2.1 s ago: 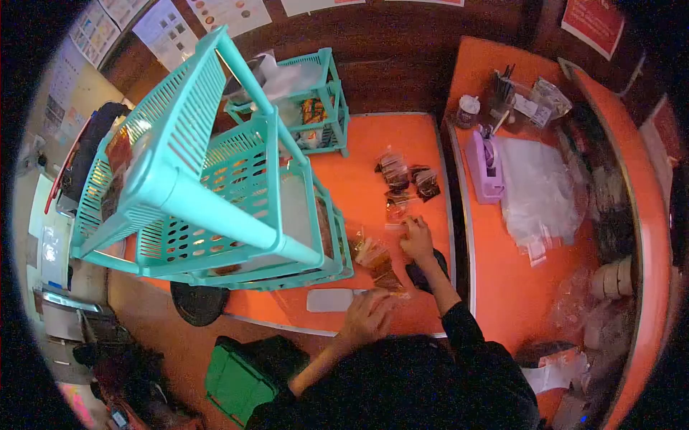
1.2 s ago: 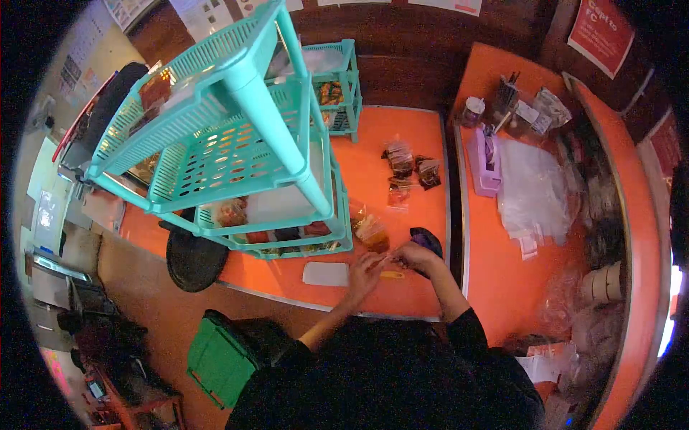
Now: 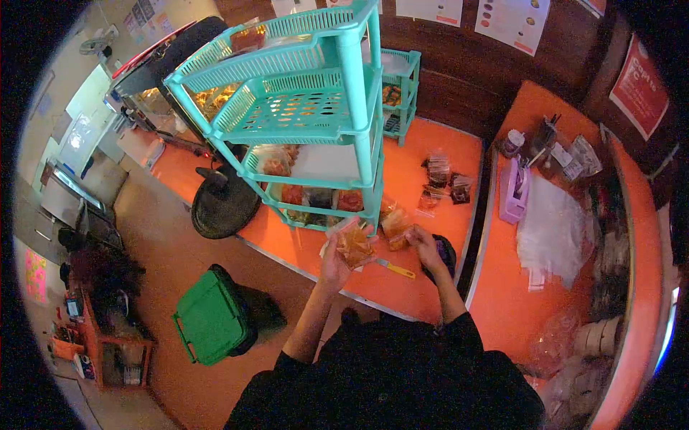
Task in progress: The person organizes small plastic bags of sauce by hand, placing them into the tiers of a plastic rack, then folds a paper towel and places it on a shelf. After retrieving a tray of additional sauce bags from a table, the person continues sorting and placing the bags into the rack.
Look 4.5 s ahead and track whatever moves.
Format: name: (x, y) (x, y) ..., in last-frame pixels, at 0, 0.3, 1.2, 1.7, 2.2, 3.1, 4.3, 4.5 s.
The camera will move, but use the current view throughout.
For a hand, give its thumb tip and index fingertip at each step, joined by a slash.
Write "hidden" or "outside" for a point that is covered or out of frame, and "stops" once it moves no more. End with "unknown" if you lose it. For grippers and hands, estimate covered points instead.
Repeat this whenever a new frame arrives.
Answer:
bunch of orange sauce bags: (353, 243) (342, 242) (341, 249) (340, 255) (295, 235) (359, 257) (367, 251) (367, 249)
left hand: (334, 231)/(357, 220) (328, 233)/(350, 220) (333, 239)/(361, 232) (325, 241)/(354, 228) (282, 236)/(297, 221) (346, 248)/(363, 245) (353, 241)/(373, 232) (356, 241)/(374, 232)
right hand: (406, 235)/(406, 234) (407, 212)/(405, 212) (390, 226)/(386, 217) (353, 228)/(349, 224) (401, 222)/(402, 210) (406, 234)/(405, 232) (377, 232)/(382, 220) (377, 241)/(377, 227)

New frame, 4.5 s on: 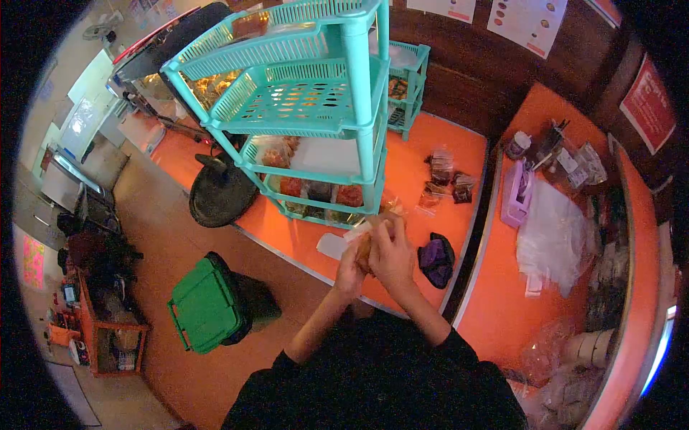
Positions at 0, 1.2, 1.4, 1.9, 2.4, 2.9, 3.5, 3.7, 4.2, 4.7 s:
bunch of orange sauce bags: (365, 249) (357, 244) (345, 238) (343, 241) (328, 249) (349, 250) (357, 253) (360, 254) (358, 261) (336, 260)
left hand: (354, 238)/(373, 230) (341, 239)/(356, 231) (329, 231)/(346, 215) (326, 233)/(346, 219) (307, 237)/(328, 223) (330, 237)/(348, 229) (343, 238)/(358, 238) (347, 241)/(362, 242) (343, 247)/(360, 242) (318, 248)/(341, 239)
right hand: (375, 239)/(376, 226) (362, 228)/(366, 214) (363, 231)/(370, 226) (356, 235)/(361, 245) (402, 229)/(409, 220) (354, 233)/(351, 226) (360, 230)/(363, 227) (365, 230)/(370, 230) (375, 224)/(379, 224) (402, 222)/(404, 214)

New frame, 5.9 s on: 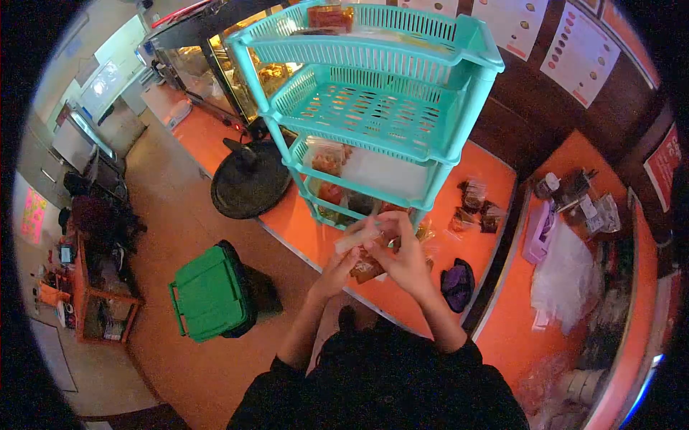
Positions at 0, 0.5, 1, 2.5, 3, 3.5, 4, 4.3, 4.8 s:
bunch of orange sauce bags: (368, 254) (363, 215) hidden (391, 177) stops
small bunch of orange sauce bags: hidden (435, 262) (435, 262) (434, 263) (399, 273) (396, 267) (398, 277) (381, 267) (376, 254)
left hand: (354, 241)/(369, 231) (355, 197)/(360, 193) (380, 125)/(380, 118) (411, 270)/(411, 251) (395, 257)/(409, 260) (385, 251)/(400, 249) (392, 261)/(402, 258) (371, 257)/(386, 248) (362, 241)/(378, 230)
right hand: (373, 238)/(384, 219) (381, 210)/(388, 200) (495, 218)/(491, 213) (433, 266)/(432, 263) (431, 225)/(432, 218) (420, 253)/(413, 249) (408, 254)/(406, 251) (435, 243)/(440, 229) (436, 245)/(431, 245)

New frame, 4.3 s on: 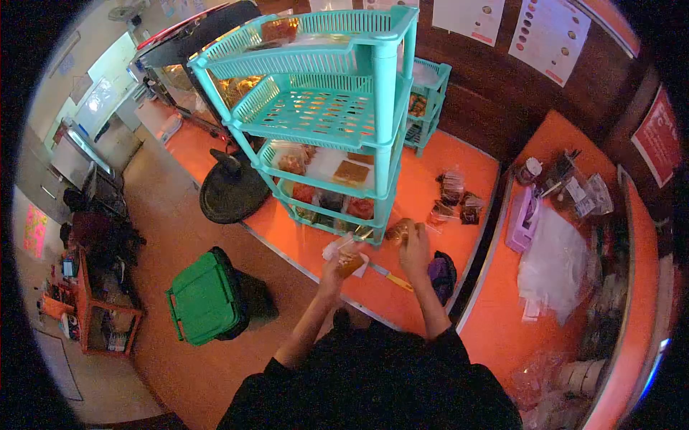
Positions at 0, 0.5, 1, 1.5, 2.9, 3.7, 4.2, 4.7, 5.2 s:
bunch of orange sauce bags: (351, 172) (351, 172) (351, 172) (351, 172) (351, 172) (347, 160) (358, 157) (359, 159) (361, 166)
small bunch of orange sauce bags: (348, 259) (340, 246) (358, 260) (360, 259) (314, 256) (294, 251) (272, 194) (323, 165) (351, 167)
left hand: (336, 249)/(353, 241) (324, 234)/(343, 223) (344, 249)/(364, 240) (348, 245)/(372, 238) (297, 244)/(324, 241) (279, 245)/(296, 235) (272, 178)/(286, 177) (327, 144)/(336, 139) (348, 150)/(357, 145)
right hand: (404, 234)/(408, 220) (402, 236)/(398, 236) (366, 243)/(361, 237) (370, 248)/(371, 236) (332, 207)/(335, 202) (342, 163)/(344, 144) (359, 138)/(369, 124) (353, 129)/(365, 121) (361, 138)/(376, 131)

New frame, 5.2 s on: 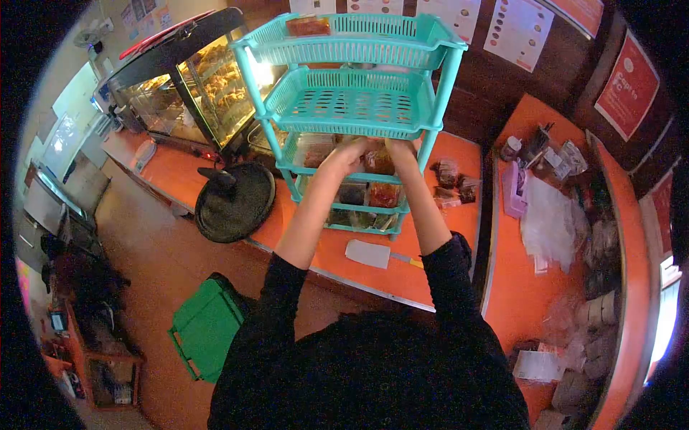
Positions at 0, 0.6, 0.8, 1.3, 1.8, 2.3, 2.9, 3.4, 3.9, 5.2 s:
white paper towel: (367, 254) (367, 254) (367, 254) (367, 254) (355, 251) (355, 248) (329, 244) (310, 280) (311, 262) (301, 248)
left hand: (377, 142)/(380, 138) (367, 147)/(369, 137) (370, 151)/(370, 145) (366, 158)/(359, 141) (342, 256)/(340, 254) (356, 253)/(353, 247) (334, 241)/(334, 232) (306, 264)/(302, 255) (306, 271)/(307, 263) (293, 254)/(296, 251)
right hand: (377, 133)/(388, 125) (377, 152)/(386, 132) (379, 180)/(382, 159) (395, 213)/(402, 212) (360, 261)/(362, 251) (358, 255)/(360, 244) (340, 252)/(339, 236) (316, 280)/(323, 279) (318, 267)/(325, 264) (304, 248)/(305, 248)

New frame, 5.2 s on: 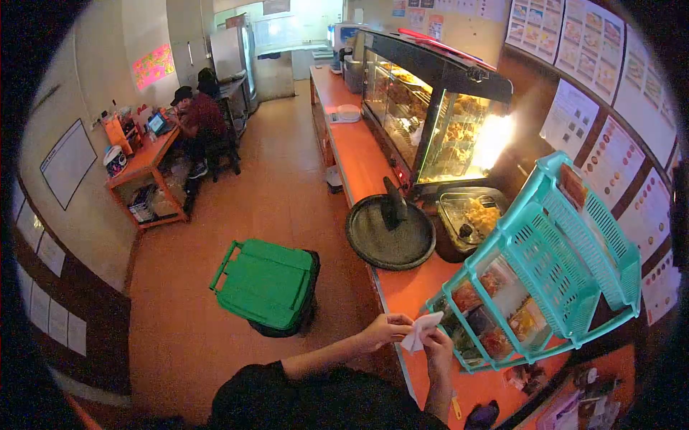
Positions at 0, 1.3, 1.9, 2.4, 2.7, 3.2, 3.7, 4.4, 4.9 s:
white paper towel: (421, 331) (474, 322) (506, 345) (562, 263) (552, 268) (551, 270) (556, 284) stops
white paper towel: hidden hidden hidden (447, 364) (447, 364) (447, 364) (446, 363) (444, 363) outside
left hand: (412, 329)/(413, 327) (417, 300)/(416, 292) (462, 330)/(478, 325) (545, 250)/(556, 231) (539, 242)/(548, 221) (533, 246)/(533, 233) (455, 381)/(467, 383) (430, 359)/(433, 353) outside
right hand: (423, 334)/(424, 335) (501, 337)/(503, 321) (547, 361)/(545, 347) (576, 300)/(588, 291) (566, 299)/(573, 293) (565, 297)/(564, 300) (475, 403)/(480, 403) outside outside

